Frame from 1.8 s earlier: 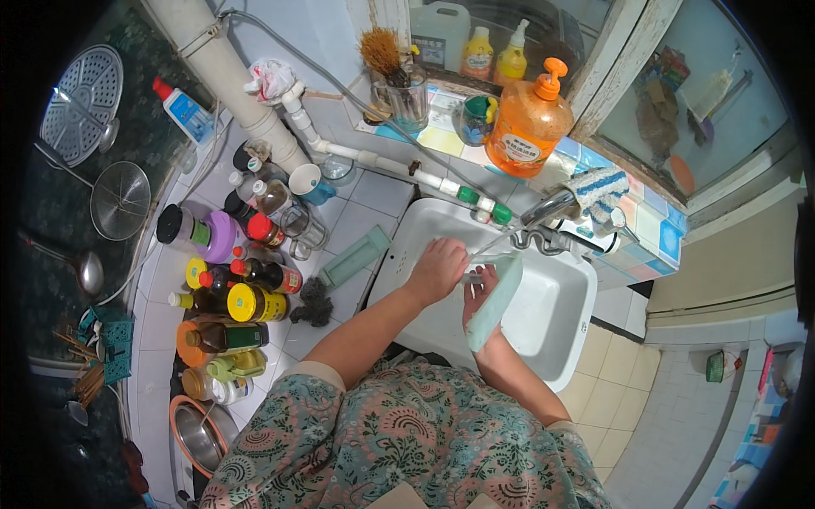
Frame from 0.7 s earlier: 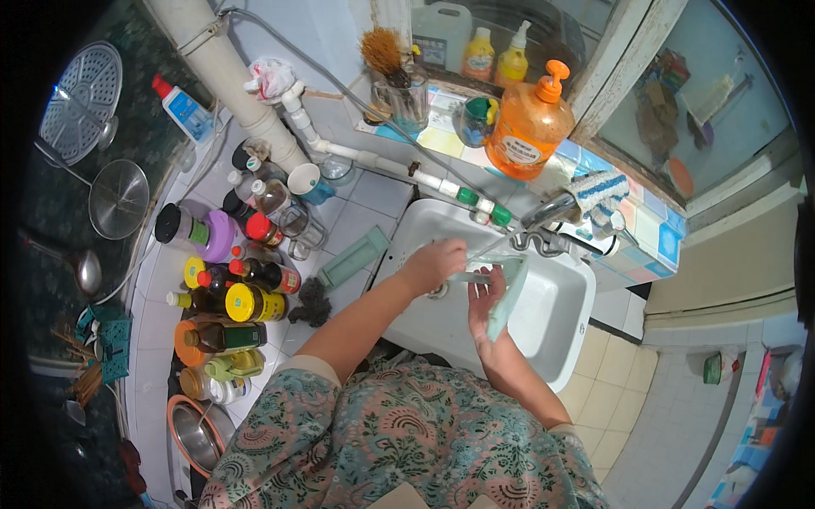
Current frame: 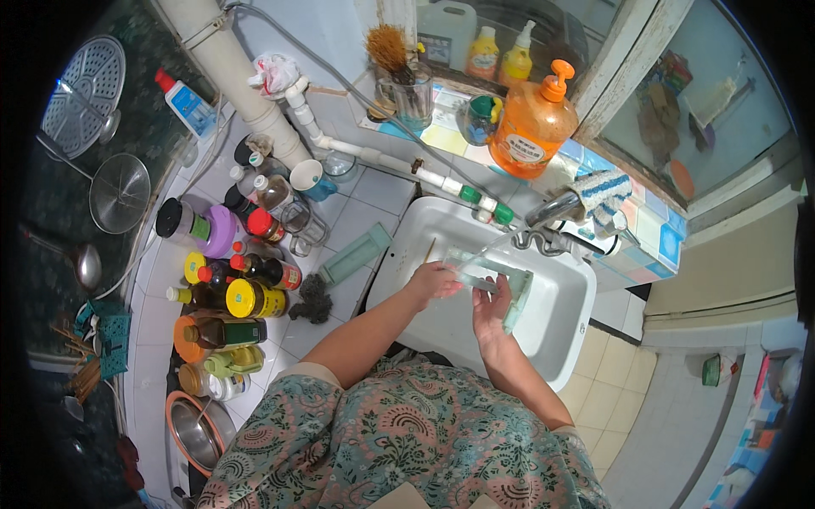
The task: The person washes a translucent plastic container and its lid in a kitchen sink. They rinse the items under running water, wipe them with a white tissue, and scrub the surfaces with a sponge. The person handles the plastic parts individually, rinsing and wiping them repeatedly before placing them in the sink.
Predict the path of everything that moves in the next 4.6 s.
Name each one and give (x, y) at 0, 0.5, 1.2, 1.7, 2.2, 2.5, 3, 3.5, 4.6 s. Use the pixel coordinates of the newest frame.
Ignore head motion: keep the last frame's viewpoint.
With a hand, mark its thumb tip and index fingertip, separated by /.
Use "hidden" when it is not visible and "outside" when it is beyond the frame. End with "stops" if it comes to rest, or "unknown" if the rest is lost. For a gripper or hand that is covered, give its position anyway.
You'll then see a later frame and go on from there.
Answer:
translucent green hinged plastic container: (504, 282) (504, 284) (487, 273) (466, 287) (462, 296) (458, 288) (447, 267) (466, 286) (470, 282)
left hand: (453, 270)/(454, 271) (454, 278)/(457, 274) (434, 247)/(432, 255) (409, 240)/(408, 246) (411, 234)/(413, 238) (420, 227)/(418, 229) (438, 223)/(434, 206) (410, 233)/(411, 229) (408, 258)/(411, 257)
right hand: (501, 278)/(499, 272) (498, 283)/(498, 275) (475, 291)/(471, 284) (513, 298)/(524, 298) (514, 307)/(514, 299) (515, 300)/(506, 294) (480, 288)/(477, 282) (538, 305)/(526, 298) (576, 272)/(611, 262)

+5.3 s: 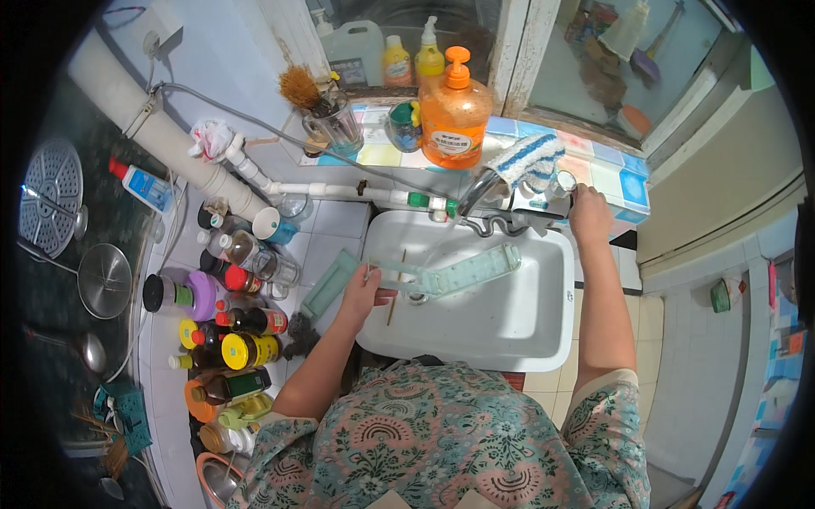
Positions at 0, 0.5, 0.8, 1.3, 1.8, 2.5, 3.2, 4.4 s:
translucent green hinged plastic container: (453, 276) (458, 290) (454, 312) (479, 319) (508, 343) hidden hidden hidden
left hand: (376, 269)/(382, 267) (396, 274)/(397, 272) (415, 300)/(413, 292) (418, 303)/(419, 297) (423, 299)/(420, 301) (691, 282)/(690, 283) (770, 293)/(770, 286) (769, 279)/(768, 276)
right hand: (576, 190)/(580, 194) (565, 212)/(578, 201) (527, 309)/(525, 300) (515, 353)/(513, 343) (631, 410)/(629, 401) (719, 359)/(718, 354) (765, 312)/(770, 306) (768, 290)/(766, 291)

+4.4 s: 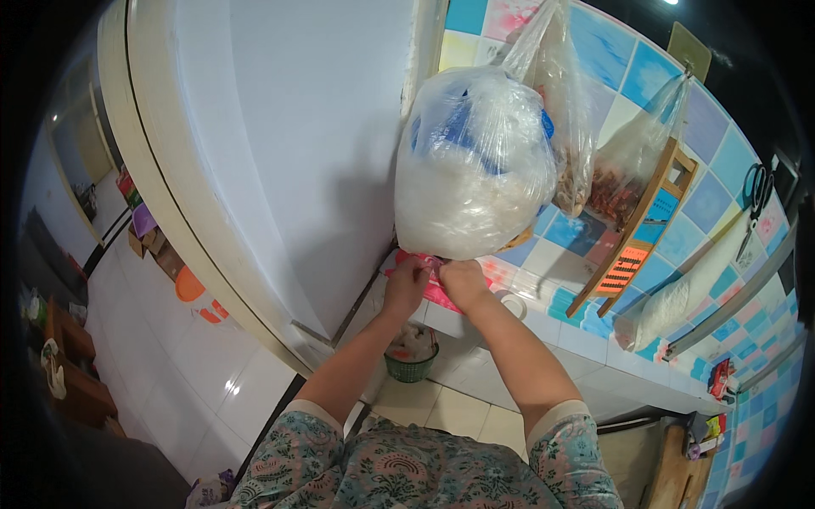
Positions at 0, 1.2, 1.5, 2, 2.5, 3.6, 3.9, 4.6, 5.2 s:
white tissue: hidden (454, 279) (491, 323) (503, 349) (533, 486) hidden hidden hidden hidden
pink pack of wipes: (436, 282) (454, 294) (457, 287) (445, 281) (445, 281) hidden hidden hidden hidden
left hand: (427, 269)/(422, 267) (442, 290)/(440, 270) (445, 288)/(451, 269) (484, 320)/(495, 304) (556, 454)/(559, 453) unknown
right hand: (447, 277)/(448, 279) (489, 250)/(481, 245) (520, 305)/(510, 302) (526, 347)/(524, 330) (556, 483)/(560, 476) unknown

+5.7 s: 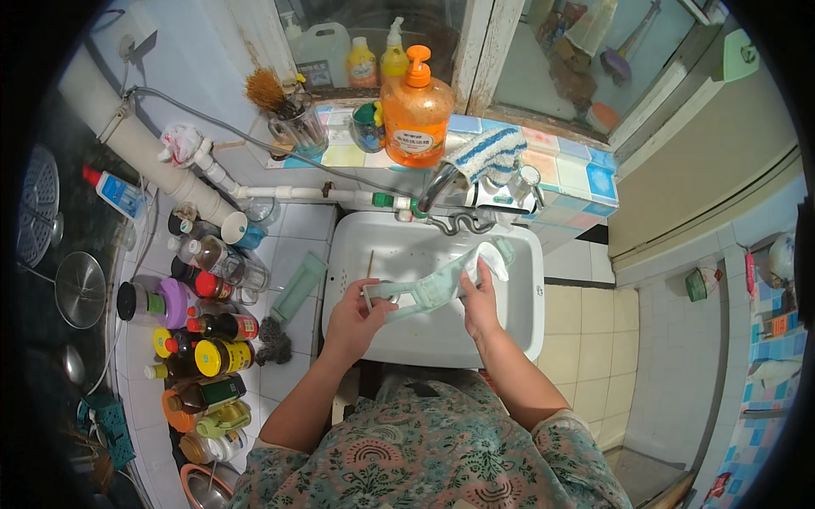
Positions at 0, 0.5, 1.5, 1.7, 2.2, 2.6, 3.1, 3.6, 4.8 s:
translucent green hinged plastic container: (437, 285) (447, 276) (453, 303) (454, 309) (451, 290) (449, 290) (453, 291) (441, 288) (457, 283)
white tissue: (488, 262) (479, 268) (521, 257) (522, 264) (550, 233) (500, 262) (512, 252) (491, 269) (522, 279)
left hand: (383, 306)/(377, 281) (451, 302)/(404, 266) (432, 328)/(419, 290) (432, 329)/(423, 294) (428, 314)/(413, 279) (439, 314)/(422, 281) (436, 316)/(428, 291) (420, 311)/(408, 286) (437, 311)/(418, 289)
right hand: (463, 274)/(474, 259) (464, 283)/(460, 279) (516, 267)/(515, 257) (520, 270)/(509, 259) (545, 239)/(541, 229) (514, 265)/(516, 257) (521, 271)/(512, 251) (509, 278)/(498, 265) (528, 282)/(528, 279)

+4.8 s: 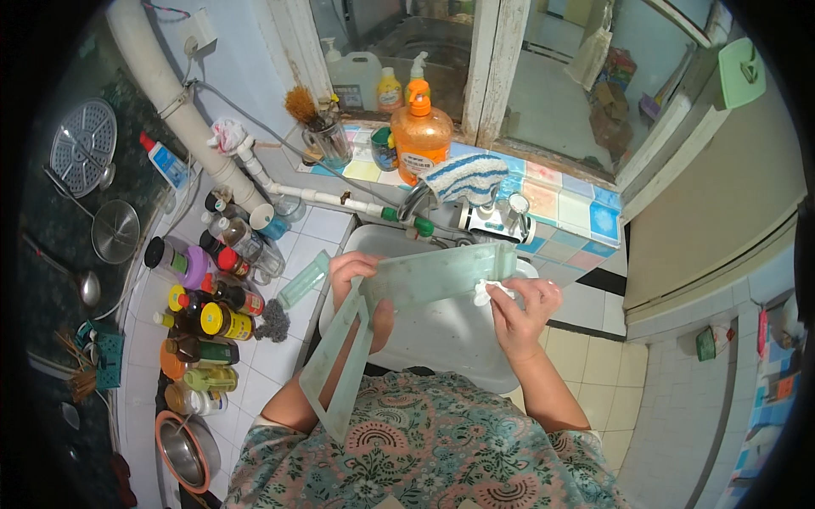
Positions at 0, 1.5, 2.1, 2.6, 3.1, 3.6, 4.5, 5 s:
translucent green hinged plastic container: (414, 279) (419, 281) (408, 289) (427, 289) (434, 282) (429, 270) (431, 271) (434, 277)
white tissue: (486, 293) hidden (482, 312) (513, 276) (494, 272) (517, 259) (499, 273) (507, 270)
left hand: (389, 296)/(373, 272) (407, 299)/(391, 269) (381, 296)/(374, 268) (404, 303)/(390, 276) (415, 300)/(399, 270) (402, 288)/(387, 264) (405, 294)/(392, 264) (411, 291)/(403, 262)
right hand: (494, 297)/(490, 292) (427, 318)/(418, 313) (497, 312)/(491, 308) (508, 276)/(508, 253) (493, 285)/(501, 244) (516, 261)/(516, 245) (492, 271)/(506, 245) (497, 261)/(500, 249)

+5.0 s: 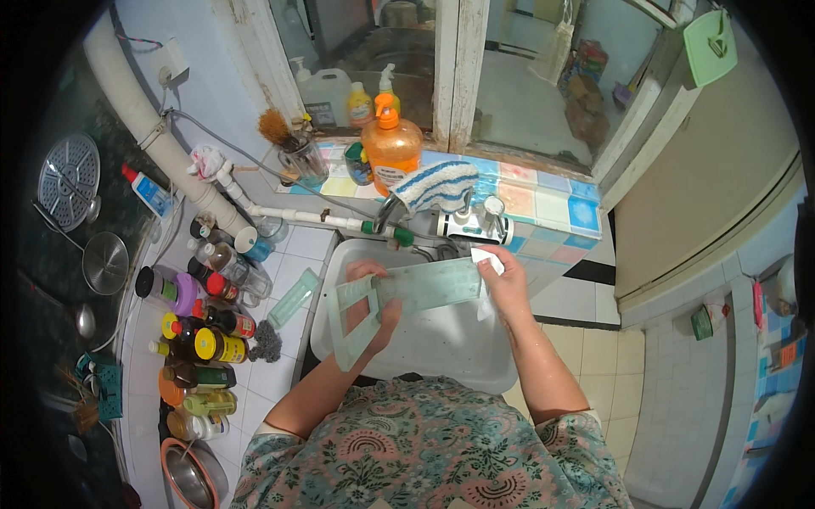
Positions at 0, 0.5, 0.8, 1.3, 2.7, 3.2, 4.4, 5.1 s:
translucent green hinged plastic container: (413, 286) (416, 283) (415, 287) (414, 290) (420, 308) (431, 310) (435, 323) (435, 309)
white tissue: (486, 272) (485, 267) (476, 281) (470, 280) (452, 261) (420, 260) hidden (414, 245)
left hand: (391, 302)/(381, 274) (386, 287)/(377, 257) (385, 289)/(384, 255) (388, 295)/(386, 260) (374, 248)/(419, 249) (383, 236)/(432, 258) stops
right hand: (476, 265)/(478, 253) (488, 267)/(482, 263) (478, 278)/(481, 272) (478, 278)/(478, 269) (455, 260)/(449, 249) (440, 279)/(420, 268) (418, 285)/(406, 279) (435, 256)/(424, 246)

